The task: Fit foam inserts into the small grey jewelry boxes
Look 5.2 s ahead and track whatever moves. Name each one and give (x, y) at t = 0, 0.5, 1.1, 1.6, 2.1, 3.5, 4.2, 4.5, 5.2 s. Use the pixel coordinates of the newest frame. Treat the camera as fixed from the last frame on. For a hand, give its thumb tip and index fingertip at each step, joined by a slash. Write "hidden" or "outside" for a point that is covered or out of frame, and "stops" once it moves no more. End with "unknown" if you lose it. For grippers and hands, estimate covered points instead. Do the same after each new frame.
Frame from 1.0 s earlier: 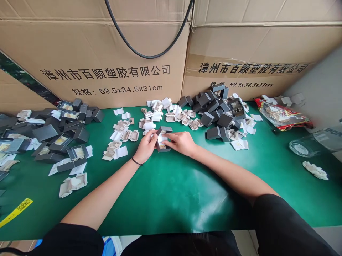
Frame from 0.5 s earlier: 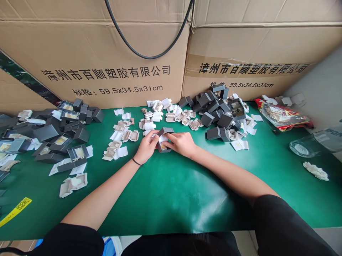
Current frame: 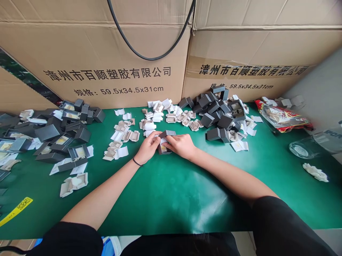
small grey hinged jewelry box: (166, 142) (166, 142) (144, 135) (153, 141) (155, 141) (154, 135) (157, 136) (158, 136) (162, 138)
white lid insert with flap: (164, 142) (155, 138) (143, 132) (154, 138) (156, 138) (154, 137) (156, 137) (156, 136) (161, 138)
left hand: (160, 137)/(163, 135) (164, 141)/(165, 134) (137, 131)/(144, 127) (148, 136)/(155, 133) (148, 136)/(156, 132) (151, 133)/(156, 129) (153, 134)/(157, 131) (152, 132)/(159, 131) (157, 137)/(162, 131)
right hand: (163, 143)/(169, 142) (161, 144)/(169, 143) (167, 141)/(163, 139) (179, 132)/(181, 144) (152, 119)/(148, 116) (169, 135)/(169, 129) (170, 134)/(165, 129) (170, 133)/(166, 131) (166, 132)/(159, 131)

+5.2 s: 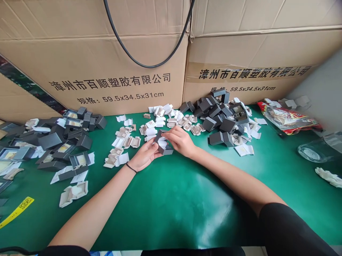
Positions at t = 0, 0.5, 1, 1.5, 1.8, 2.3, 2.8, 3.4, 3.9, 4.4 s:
small grey hinged jewelry box: (164, 144) (166, 145) (167, 149) (152, 148) (134, 141) (145, 144) (137, 142) (144, 147) (145, 149) (144, 151)
white lid insert with flap: (162, 144) (165, 142) (165, 149) (152, 146) (135, 139) (145, 142) (137, 138) (146, 149) stops
white foam base insert: hidden hidden hidden (143, 136) (143, 136) (143, 136) (141, 134) (150, 136) (142, 137) (140, 135)
left hand: (159, 143)/(163, 137) (161, 146)/(165, 141) (158, 145)/(166, 140) (151, 142)/(154, 139) (129, 133)/(137, 135) (143, 136)/(149, 134) (133, 135)/(142, 137) (143, 136)/(152, 134) (144, 139)/(151, 137) (143, 139)/(148, 136)
right hand: (168, 138)/(160, 137) (168, 137)/(164, 139) (165, 142)/(165, 132) (170, 139)/(163, 143) (161, 127)/(161, 135) (160, 145)/(162, 145) (147, 135)/(154, 129) (158, 127)/(158, 123) (161, 129)/(161, 126) (154, 139)/(155, 127)

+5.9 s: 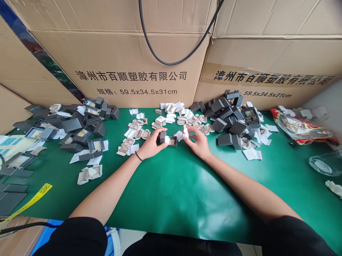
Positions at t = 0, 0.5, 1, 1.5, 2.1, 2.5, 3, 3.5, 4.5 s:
small grey hinged jewelry box: (168, 139) (168, 140) (169, 139) (167, 141) (165, 142) (165, 142) (172, 142) (175, 144) (178, 143)
white foam base insert: (184, 133) (182, 125) (179, 128) (180, 130) (181, 131) (176, 130) (179, 130) (184, 128) (184, 131)
left hand: (167, 144)/(167, 129) (168, 145)/(168, 131) (168, 144)/(169, 130) (166, 149)/(171, 134) (157, 152)/(167, 141) (159, 150)/(166, 144) (170, 149)/(172, 145) (173, 149)/(174, 147) (176, 148)/(173, 147)
right hand: (185, 137)/(185, 128) (181, 128)/(182, 119) (179, 133)/(182, 119) (178, 136)/(181, 119) (179, 136)/(180, 120) (176, 135)/(177, 120) (178, 136)/(178, 122) (183, 131)/(182, 118) (180, 135)/(183, 122)

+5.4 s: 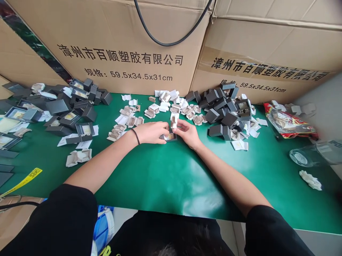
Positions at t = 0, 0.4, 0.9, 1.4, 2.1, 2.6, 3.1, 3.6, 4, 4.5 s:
small grey hinged jewelry box: (168, 136) (167, 134) (168, 135) (166, 134) (162, 135) (162, 136) (167, 136) (166, 133) (165, 132) (163, 132)
white foam base insert: (174, 122) (172, 128) (170, 134) (168, 131) (166, 134) (167, 135) (169, 136) (170, 135) (169, 136) (165, 135)
left hand: (165, 141)/(165, 138) (165, 140)/(166, 138) (163, 140)/(161, 139) (162, 140)/(160, 139) (161, 141)/(160, 138) (161, 141)/(159, 138) (163, 141)/(161, 139) (165, 141)/(164, 120) stops
right hand: (174, 130)/(174, 120) (171, 136)/(170, 125) (167, 141)/(168, 131) (166, 140)/(170, 132) (168, 141)/(167, 139) (170, 140)/(168, 141) (166, 141)/(167, 132) (166, 140)/(168, 133) (165, 141)/(165, 134) (164, 141)/(163, 137)

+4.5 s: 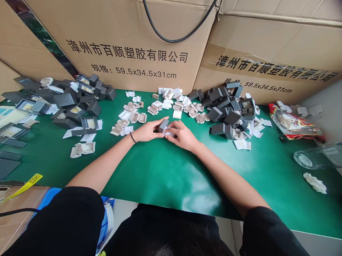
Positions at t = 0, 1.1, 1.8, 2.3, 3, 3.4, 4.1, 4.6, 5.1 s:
left hand: (165, 135)/(168, 116) (164, 137)/(169, 117) (164, 137)/(169, 118) (164, 137)/(169, 118) (164, 136)/(167, 115) (168, 132)/(173, 119) (170, 129)/(166, 129) (168, 130)/(170, 126) (167, 131)/(170, 126)
right hand: (166, 137)/(165, 133) (167, 136)/(167, 135) (167, 136)/(166, 136) (167, 138)/(165, 136) (178, 125)/(174, 127) (173, 128)/(173, 134) (172, 129)/(175, 134) (175, 126)/(176, 133) (172, 130)/(173, 133)

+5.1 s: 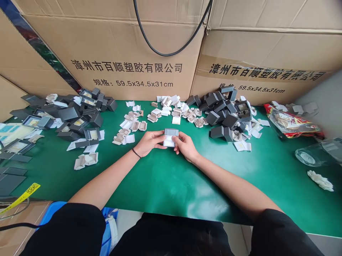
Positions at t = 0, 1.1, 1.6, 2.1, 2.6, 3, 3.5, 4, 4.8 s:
small grey hinged jewelry box: (170, 138) (168, 132) (177, 132) (178, 137) (175, 131) (216, 107) (231, 114) stops
unfolded white insert: (86, 161) (86, 161) (86, 161) (86, 161) (86, 161) (86, 161) (86, 161) (89, 160) (112, 133)
left hand: (167, 137)/(170, 132) (167, 133)/(169, 131) (167, 139)/(171, 127) (168, 144)/(172, 132) (168, 140)/(169, 126) (205, 118)/(210, 103) (219, 120)/(224, 99) (93, 132)/(76, 125) unknown
right hand: (172, 137)/(173, 139) (173, 135)/(172, 137) (174, 136)/(175, 128) (173, 138)/(178, 140) (172, 142)/(172, 129) (214, 116)/(212, 107) (239, 112)/(248, 98) (174, 123)/(174, 130) (170, 137)/(170, 140)

